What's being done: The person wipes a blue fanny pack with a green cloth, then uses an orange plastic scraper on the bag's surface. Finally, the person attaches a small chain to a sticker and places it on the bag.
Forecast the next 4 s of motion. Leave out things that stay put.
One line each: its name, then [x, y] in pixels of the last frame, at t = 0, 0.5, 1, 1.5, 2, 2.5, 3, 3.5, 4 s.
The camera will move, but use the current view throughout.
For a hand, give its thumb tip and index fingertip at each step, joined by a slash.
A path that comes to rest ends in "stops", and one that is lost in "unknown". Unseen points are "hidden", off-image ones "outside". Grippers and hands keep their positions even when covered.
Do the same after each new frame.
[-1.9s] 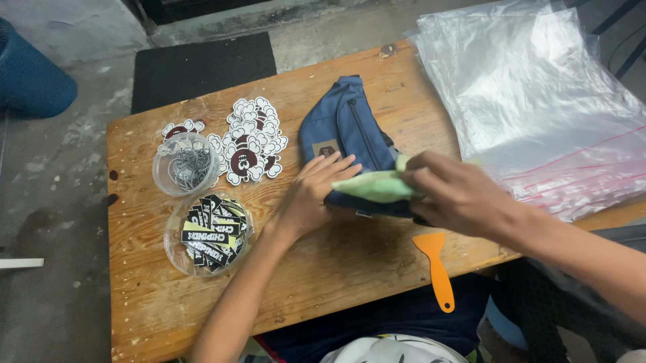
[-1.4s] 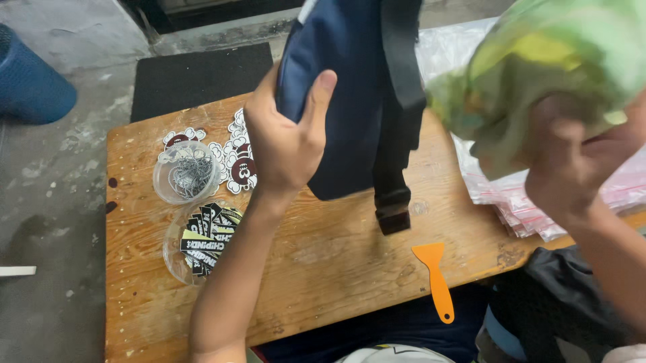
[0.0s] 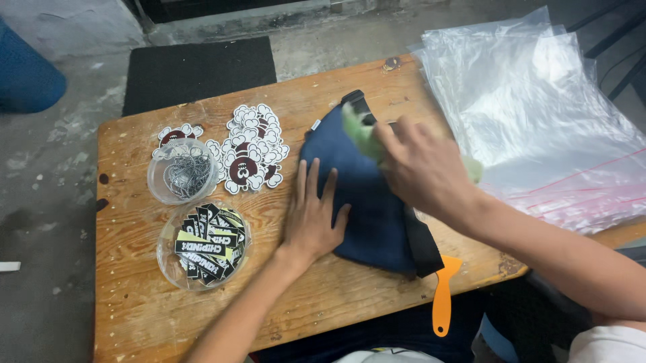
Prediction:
green cloth: [378, 141] [356, 104] [361, 159] [363, 180] [376, 203] [370, 176] [358, 148] [366, 198] [346, 145]
left hand: [348, 214]/[336, 178] [343, 212]/[327, 181] [316, 199]/[309, 185] [334, 213]/[305, 168] [339, 217]/[331, 177] [340, 209]/[333, 177] [334, 203]/[311, 169] [335, 211]/[316, 172] [342, 213]/[318, 175]
right hand: [389, 180]/[382, 141] [343, 113]/[338, 99] [348, 193]/[341, 183] [349, 229]/[345, 222] [384, 248]/[372, 237] [384, 202]/[368, 186] [359, 180]/[345, 169] [363, 219]/[354, 208] [346, 172]/[339, 161]

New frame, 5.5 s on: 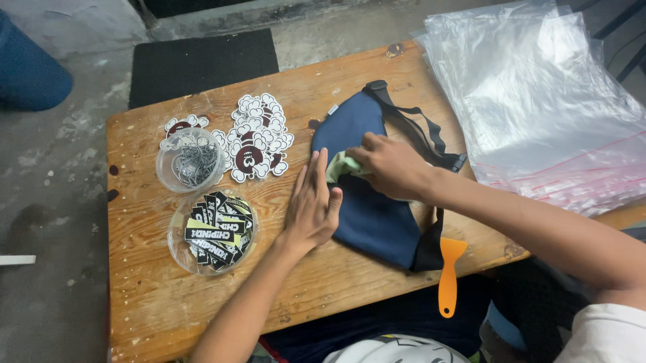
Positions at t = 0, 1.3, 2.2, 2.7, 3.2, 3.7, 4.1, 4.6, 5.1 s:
blue fanny pack: [371, 182] [368, 175] [371, 176] [417, 100] [362, 137] [362, 170] [363, 172] [378, 153] [378, 170]
green cloth: [348, 166] [431, 159] [394, 177] [436, 164] [405, 135] [353, 177] [374, 123] [425, 142] [368, 128]
left hand: [341, 195]/[326, 157] [355, 261]/[364, 188] [333, 217]/[349, 172] [355, 145]/[355, 133] [332, 105]/[319, 123] [342, 161]/[326, 131] [333, 153]/[328, 140] [345, 134]/[329, 130] [362, 184]/[352, 153]
right hand: [364, 188]/[354, 169] [435, 185]/[402, 171] [419, 204]/[391, 182] [429, 141]/[424, 136] [382, 105]/[392, 114] [375, 204]/[358, 186] [379, 143]/[382, 130] [366, 148]/[386, 127] [377, 175]/[380, 140]

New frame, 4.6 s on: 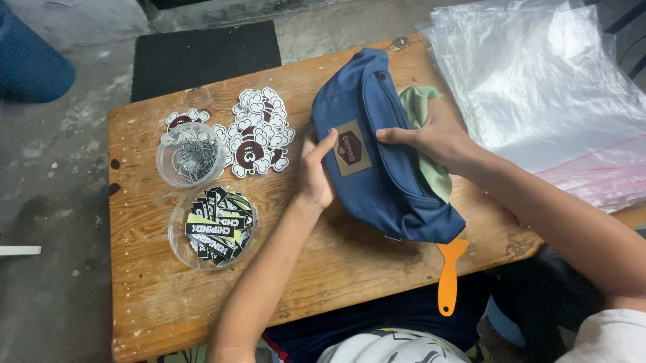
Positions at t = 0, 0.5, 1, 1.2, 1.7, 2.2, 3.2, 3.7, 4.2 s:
blue fanny pack: [378, 149] [378, 167] [383, 168] [381, 166] [377, 163] [380, 165] [379, 170] [383, 173] [385, 172]
green cloth: [426, 139] [368, 123] [408, 121] [422, 145] [420, 148] [439, 134] [368, 150] [398, 173] [396, 152]
left hand: [345, 130]/[329, 126] [362, 181]/[352, 149] [362, 184]/[355, 151] [361, 183]/[355, 150] [358, 184]/[353, 147] [361, 187]/[355, 153] [362, 189]/[353, 162] [358, 191]/[358, 156] [361, 195]/[357, 157]
right hand: [366, 145]/[387, 123] [377, 172]/[381, 136] [392, 128]/[408, 117] [394, 150]/[412, 149] [402, 163]/[396, 160] [417, 142]/[439, 136] [384, 156]/[377, 139] [395, 196]/[397, 190] [372, 173]/[372, 164]

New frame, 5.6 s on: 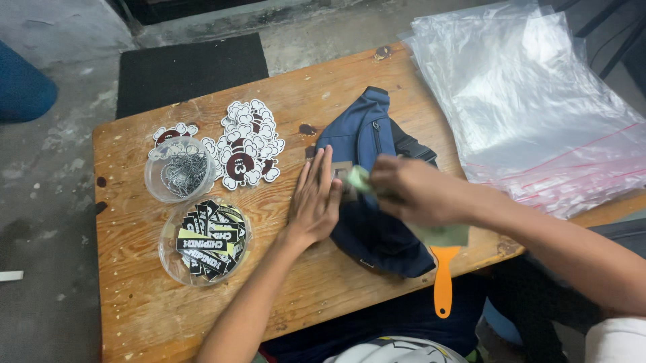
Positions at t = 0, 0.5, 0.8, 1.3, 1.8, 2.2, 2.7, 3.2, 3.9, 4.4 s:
blue fanny pack: [371, 184] [374, 188] [368, 182] [369, 188] [373, 179] [373, 179] [373, 179] [373, 179] [375, 171] [371, 171]
green cloth: [399, 202] [367, 120] [356, 210] [376, 208] [441, 60] [534, 110] stops
orange plastic scraper: [443, 277] [443, 277] [443, 277] [443, 277] [443, 277] [443, 277] [439, 285] [483, 176] [396, 153] [404, 154]
left hand: [339, 184]/[332, 155] [332, 182]/[323, 152] [318, 171]/[328, 148] [347, 190]/[341, 160] [360, 202]/[347, 162] [361, 202]/[350, 163] [364, 200]/[352, 165] [366, 202]/[351, 165] [382, 187]/[372, 167] [384, 182]/[376, 150]
right hand: [382, 210]/[374, 201] [357, 142]/[352, 141] [362, 239]/[345, 235] [365, 240]/[356, 233] [460, 56]/[452, 30] [532, 121]/[569, 77] [460, 277]/[473, 277] [511, 179]/[494, 175] [390, 195]/[394, 174] [405, 180]/[399, 164]

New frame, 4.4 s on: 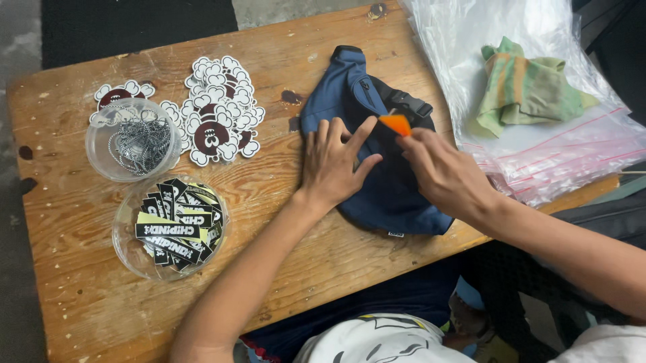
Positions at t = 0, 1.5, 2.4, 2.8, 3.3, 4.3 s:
blue fanny pack: [365, 146] [379, 162] [382, 165] [389, 161] [397, 160] [366, 160]
orange plastic scraper: [401, 129] [378, 76] [367, 59] [411, 42] [548, 86] [532, 95]
left hand: [382, 160]/[374, 124] [382, 173]/[397, 134] [383, 171]/[398, 133] [375, 168]/[375, 155] [378, 162]/[378, 151] [351, 176]/[359, 154]
right hand: [406, 159]/[401, 140] [403, 92]/[383, 80] [392, 64]/[390, 58] [430, 63]/[429, 48] [539, 99]/[558, 71] [388, 138]/[401, 120]

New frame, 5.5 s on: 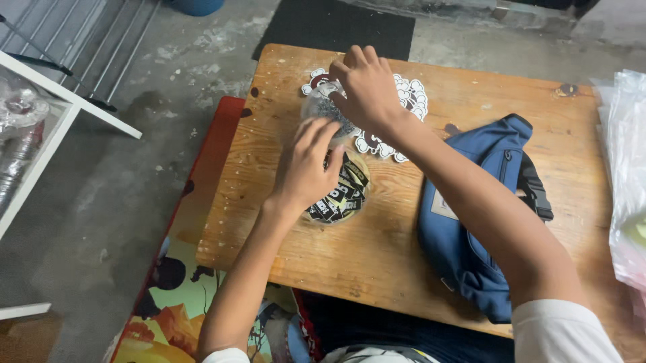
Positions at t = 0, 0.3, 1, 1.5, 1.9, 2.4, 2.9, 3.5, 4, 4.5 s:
brown and white crossbones sticker: [378, 137] [378, 137] [381, 137] [444, 128] [546, 191] [519, 213] [517, 234] [521, 235] [521, 238] [495, 239]
small metal chain: hidden [338, 78] hidden hidden [587, 212] [579, 227] [552, 233] [558, 231] [553, 239] [540, 246]
left hand: [342, 150]/[341, 133] [345, 145]/[344, 129] [358, 137]/[359, 117] [440, 190]/[412, 155] [551, 205]/[542, 199] [531, 212]/[533, 217] [547, 229]/[549, 238] [553, 228]/[554, 239] [549, 231]/[545, 240] [515, 227]/[510, 236]
right hand: [334, 101]/[340, 85] [328, 77]/[331, 80] [378, 161]/[386, 126] [465, 130]/[467, 143] [583, 215]/[590, 213] [585, 228]/[581, 212] [555, 238]/[548, 236] [560, 241]/[553, 227] [554, 249]/[555, 239] [554, 245]/[547, 246]

